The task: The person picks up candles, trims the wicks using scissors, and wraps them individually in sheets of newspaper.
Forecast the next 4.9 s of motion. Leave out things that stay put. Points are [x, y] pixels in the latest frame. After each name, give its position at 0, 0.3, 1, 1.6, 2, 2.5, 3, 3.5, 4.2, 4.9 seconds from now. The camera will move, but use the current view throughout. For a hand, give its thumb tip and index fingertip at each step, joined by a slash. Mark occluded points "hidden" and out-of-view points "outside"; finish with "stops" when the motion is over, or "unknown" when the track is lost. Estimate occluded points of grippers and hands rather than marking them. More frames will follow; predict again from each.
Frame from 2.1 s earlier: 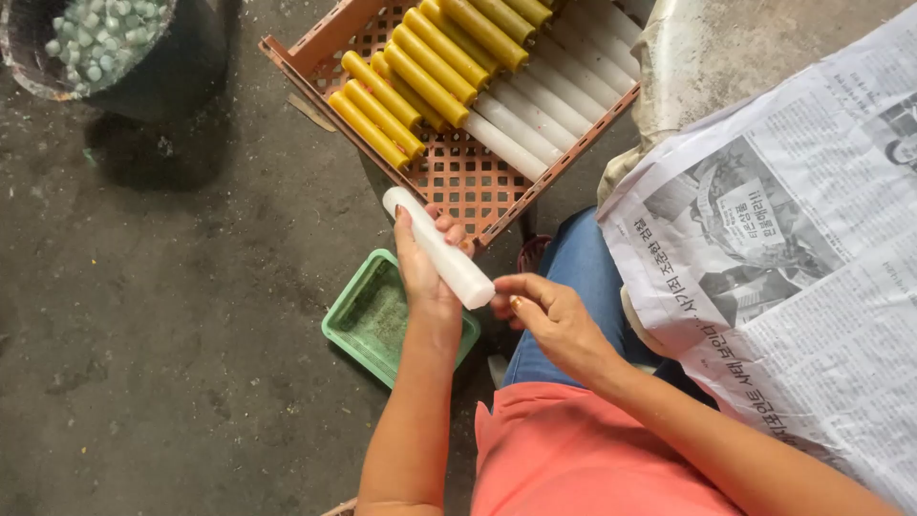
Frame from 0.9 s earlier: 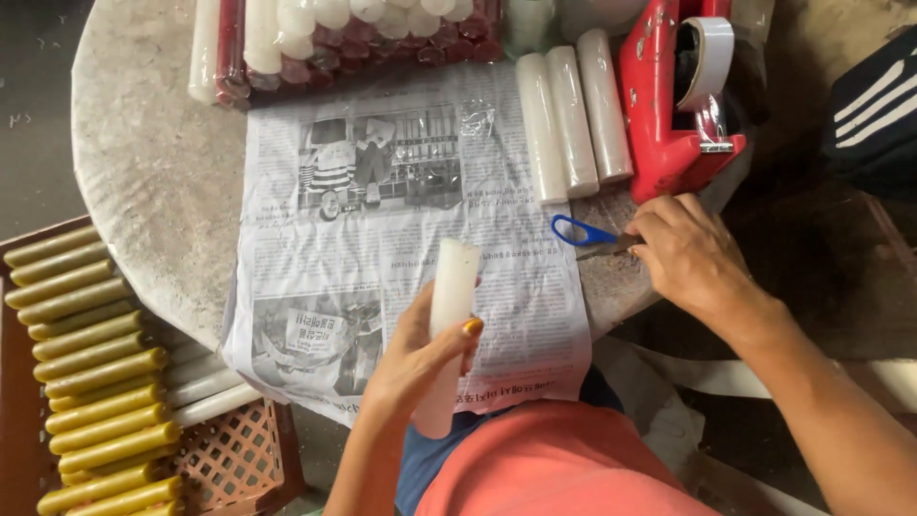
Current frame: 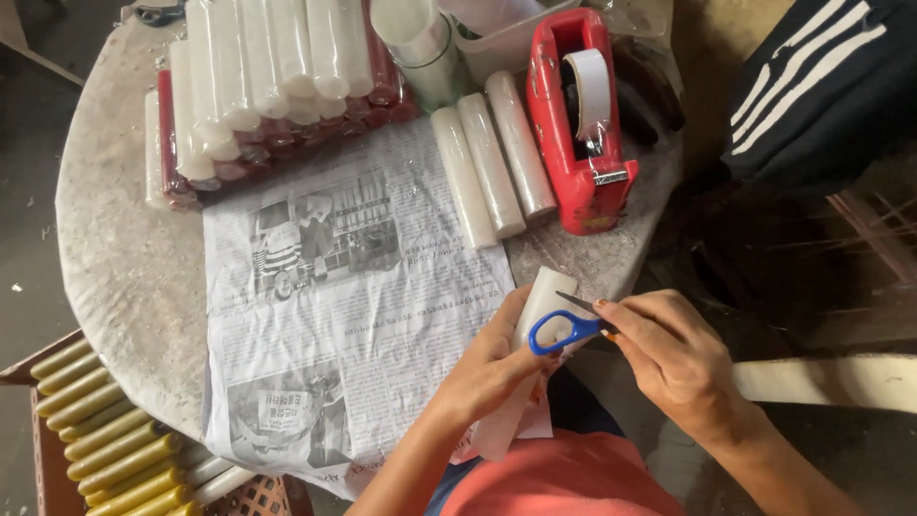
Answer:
white candle: [524, 361] [521, 355] [516, 361] [508, 379] [511, 384] [512, 385] [506, 351] [486, 342] [490, 359] [502, 360]
blue-handled scissors: [590, 325] [593, 322] [587, 332] [573, 352] [577, 337] [592, 301] [603, 371] [584, 378] stops
left hand: [554, 352]/[552, 285] [558, 331]/[539, 280] [553, 348]/[541, 282] [544, 356]/[539, 299] [553, 364]/[552, 310] [541, 381]/[547, 316] [534, 366]/[512, 317] [515, 341]/[499, 316] [533, 387]/[485, 336] [524, 388]/[525, 339]
right hand: [612, 320]/[601, 304] [618, 316]/[611, 303] [611, 325]/[602, 312] [593, 354]/[582, 332] [600, 334]/[594, 318] [616, 308]/[600, 284] [637, 368]/[619, 347] [602, 382]/[587, 360] [607, 381]/[586, 360] [599, 374]/[581, 356]

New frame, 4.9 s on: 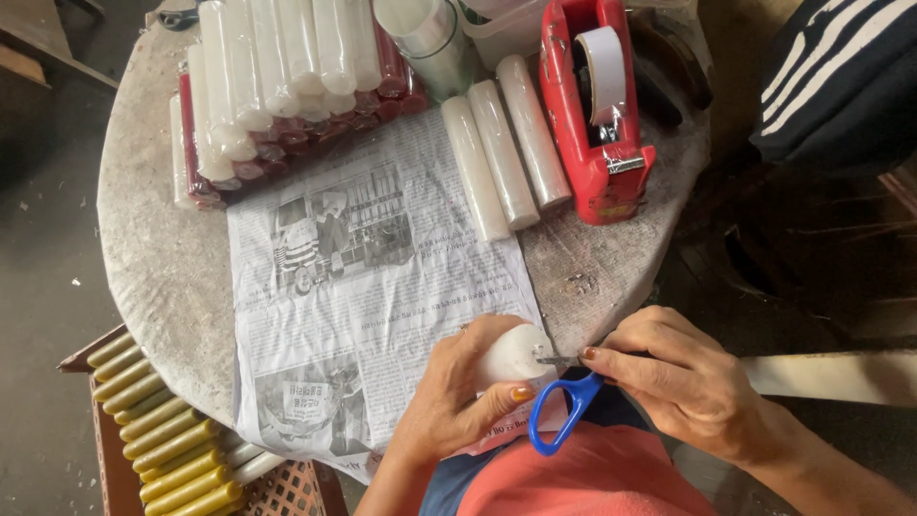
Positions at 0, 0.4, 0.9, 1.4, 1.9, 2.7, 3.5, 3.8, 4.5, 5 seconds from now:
white candle: [504, 358] [517, 356] [546, 338] [563, 332] [552, 332] [536, 339] [540, 361] [530, 346] [476, 330] [400, 351]
blue-handled scissors: [587, 378] [602, 373] [616, 376] [637, 365] [635, 378] [620, 379] [616, 346] [606, 382] [675, 268] [671, 171]
left hand: [524, 387]/[529, 336] [538, 399]/[541, 320] [580, 376]/[561, 302] [584, 347]/[578, 309] [554, 358]/[563, 316] [579, 394]/[543, 330] [558, 382]/[553, 368] [559, 359]/[538, 350] [512, 343]/[488, 327] [427, 356]/[410, 336]
right hand: [606, 372]/[586, 355] [626, 374]/[605, 349] [638, 377]/[626, 350] [660, 353]/[647, 338] [659, 371]/[644, 350] [641, 373]/[624, 354] [644, 340]/[630, 316] [630, 374]/[614, 354] [697, 295]/[682, 290] [667, 219]/[654, 197]

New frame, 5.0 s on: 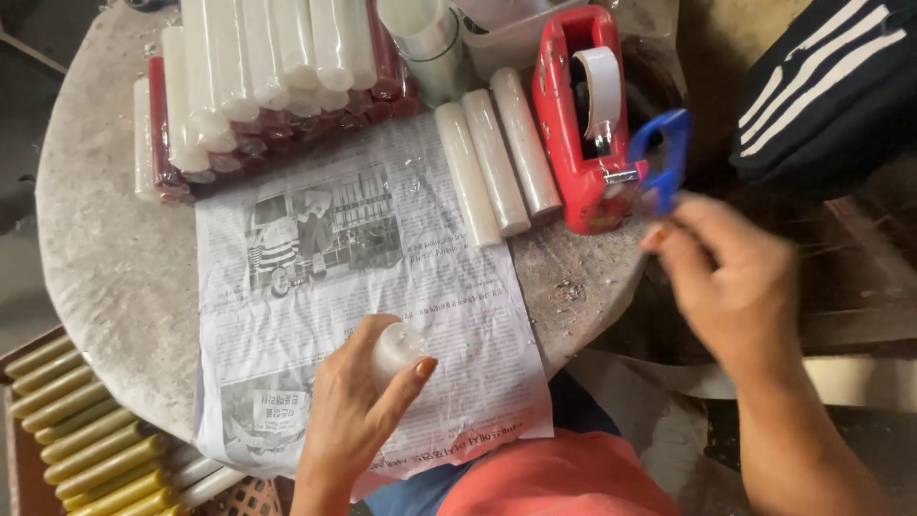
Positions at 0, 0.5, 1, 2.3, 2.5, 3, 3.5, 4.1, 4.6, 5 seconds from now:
white candle: [398, 355] [365, 347] [336, 374] [316, 343] [316, 345] [337, 349] [332, 347] [334, 347] [338, 349] [335, 366]
blue-handled scissors: [662, 186] [487, 206] [400, 149] [404, 161] stops
clear plastic wrapping sheet: hidden hidden hidden hidden hidden hidden hidden [397, 15] outside [273, 138]
left hand: [429, 361]/[407, 340] [405, 359]/[365, 302] [373, 389]/[338, 343] [284, 345]/[257, 350] [274, 355]/[251, 342] [338, 376]/[300, 346] [326, 385]/[282, 354] [314, 385]/[285, 354] [326, 381]/[294, 350] [314, 398]/[292, 372]
right hand: [663, 230]/[652, 209] [479, 225]/[470, 196] [363, 197]/[346, 160] [433, 302]/[412, 285] [457, 297]/[429, 290] [542, 192]/[535, 190] [418, 25]/[418, 40] [417, 32]/[415, 43] outside [310, 129]/[289, 132]

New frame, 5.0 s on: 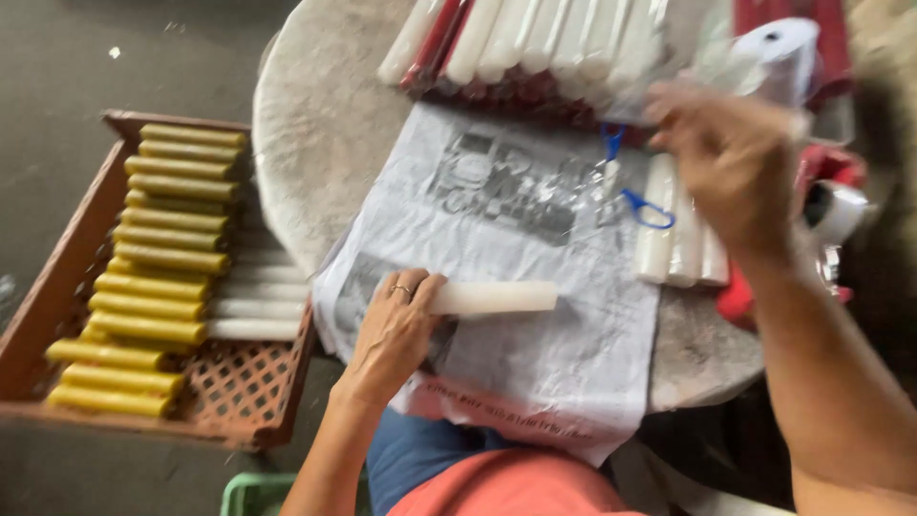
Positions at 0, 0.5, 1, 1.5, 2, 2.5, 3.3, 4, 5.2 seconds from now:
white candle: [477, 298] [401, 308] [619, 229] [594, 272] [506, 307] [496, 317] [494, 319] [506, 313] [499, 313]
clear plastic wrapping sheet: [638, 103] [542, 292] [496, 290] [498, 322] [493, 298] [473, 303] [482, 300] [506, 298] [500, 306]
left hand: [440, 313]/[444, 280] [358, 336]/[344, 300] [554, 351]/[515, 272] [503, 393]/[512, 377] [503, 349]/[506, 351] [496, 347]/[500, 342] [494, 342]/[500, 340] [510, 319]/[498, 327] [462, 319]/[463, 298]
right hand: [675, 114]/[655, 107] [572, 309]/[577, 316] [627, 270]/[637, 211] [602, 307]/[602, 252] [519, 317]/[495, 293] [514, 332]/[489, 302] [510, 327]/[489, 303] [529, 337]/[518, 304] [543, 321]/[535, 299]

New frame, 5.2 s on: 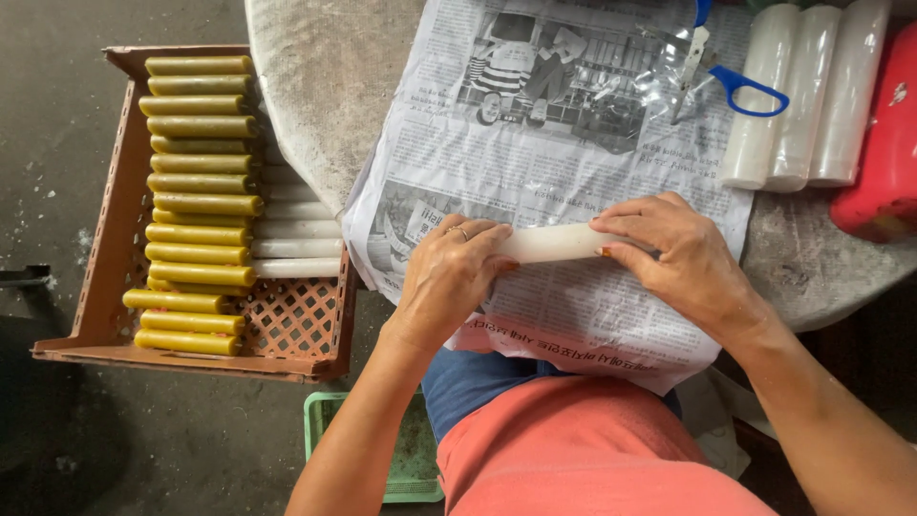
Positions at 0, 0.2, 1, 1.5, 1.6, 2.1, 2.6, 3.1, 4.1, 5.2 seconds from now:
white candle: [552, 244] [565, 241] [587, 243] [585, 240] [586, 241] [583, 237] [571, 234] [577, 233] [552, 241] [591, 230]
clear plastic wrapping sheet: [552, 235] [565, 234] [590, 243] [590, 240] [592, 240] [588, 237] [571, 234] [577, 233] [552, 238] [591, 230]
left hand: [509, 253]/[508, 228] [555, 259]/[548, 222] [569, 255]/[565, 231] [566, 255]/[564, 230] [567, 254]/[564, 231] [567, 239]/[562, 224] [567, 230]/[567, 218] [567, 235]/[561, 221] [571, 213]/[565, 205] [577, 241]/[580, 214]
right hand: [605, 249]/[595, 224] [603, 243]/[596, 226] outside outside outside [734, 269]/[716, 262] [595, 243]/[594, 226] [593, 265]/[578, 251] [586, 255]/[594, 228] [604, 248]/[600, 226]

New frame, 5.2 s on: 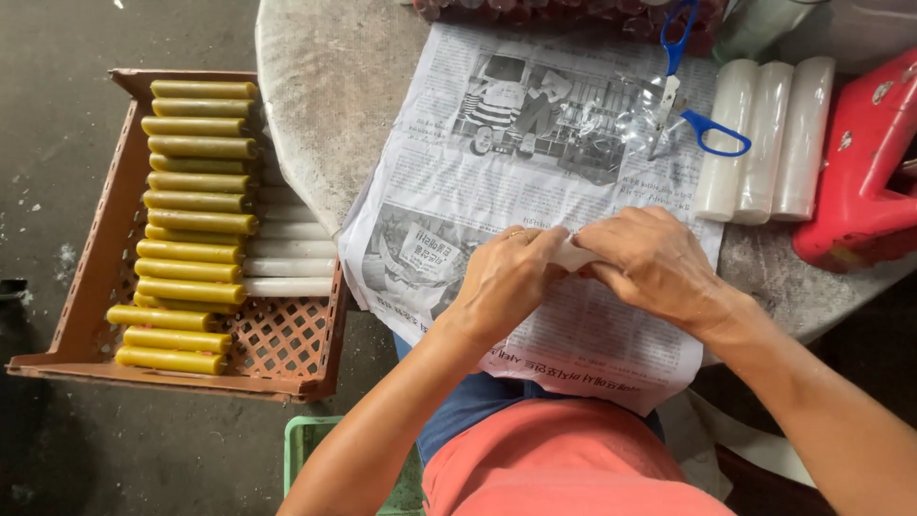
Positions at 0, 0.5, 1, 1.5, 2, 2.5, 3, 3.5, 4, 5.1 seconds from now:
white candle: [570, 254] [574, 252] [580, 252] [580, 239] [569, 240] [567, 234] [567, 233] [597, 242] [631, 206] [629, 184]
clear plastic wrapping sheet: [570, 254] [574, 252] [580, 252] [580, 239] [569, 240] [567, 234] [567, 233] [597, 242] [631, 206] [629, 184]
left hand: [557, 263]/[560, 239] [544, 267]/[561, 251] [533, 273]/[567, 245] [551, 260]/[567, 232] [551, 266]/[565, 250] [540, 256]/[556, 235] [540, 260]/[558, 223] [613, 249]/[586, 204] [647, 236]/[639, 179] [642, 222]/[627, 159]
right hand: [583, 271]/[579, 250] [618, 288]/[616, 258] outside outside [610, 234]/[606, 255] [578, 243]/[593, 261] [579, 260]/[591, 255] [580, 261]/[611, 221] [686, 249]/[723, 219] [770, 269]/[758, 264]

